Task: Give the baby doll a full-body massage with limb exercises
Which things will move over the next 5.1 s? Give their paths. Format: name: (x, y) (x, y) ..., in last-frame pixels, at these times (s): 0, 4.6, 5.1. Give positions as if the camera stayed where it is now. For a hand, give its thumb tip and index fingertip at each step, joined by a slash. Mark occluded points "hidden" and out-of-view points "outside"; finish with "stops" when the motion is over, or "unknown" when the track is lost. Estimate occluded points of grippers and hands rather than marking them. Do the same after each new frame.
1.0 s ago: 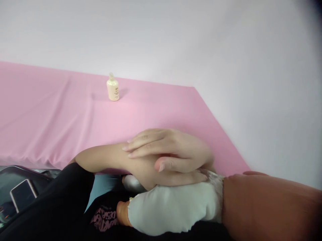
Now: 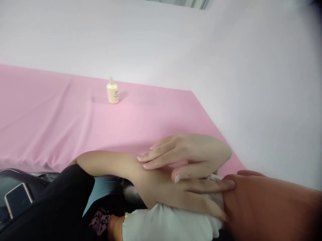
baby doll in white outfit: (199, 214) hidden (141, 122)

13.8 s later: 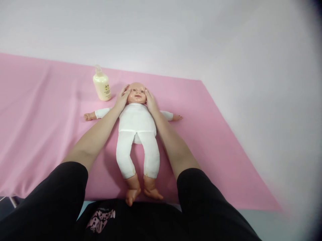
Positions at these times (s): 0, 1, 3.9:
left hand: (131, 87)/(130, 85) (135, 93)/(130, 85) (128, 87)/(130, 85)

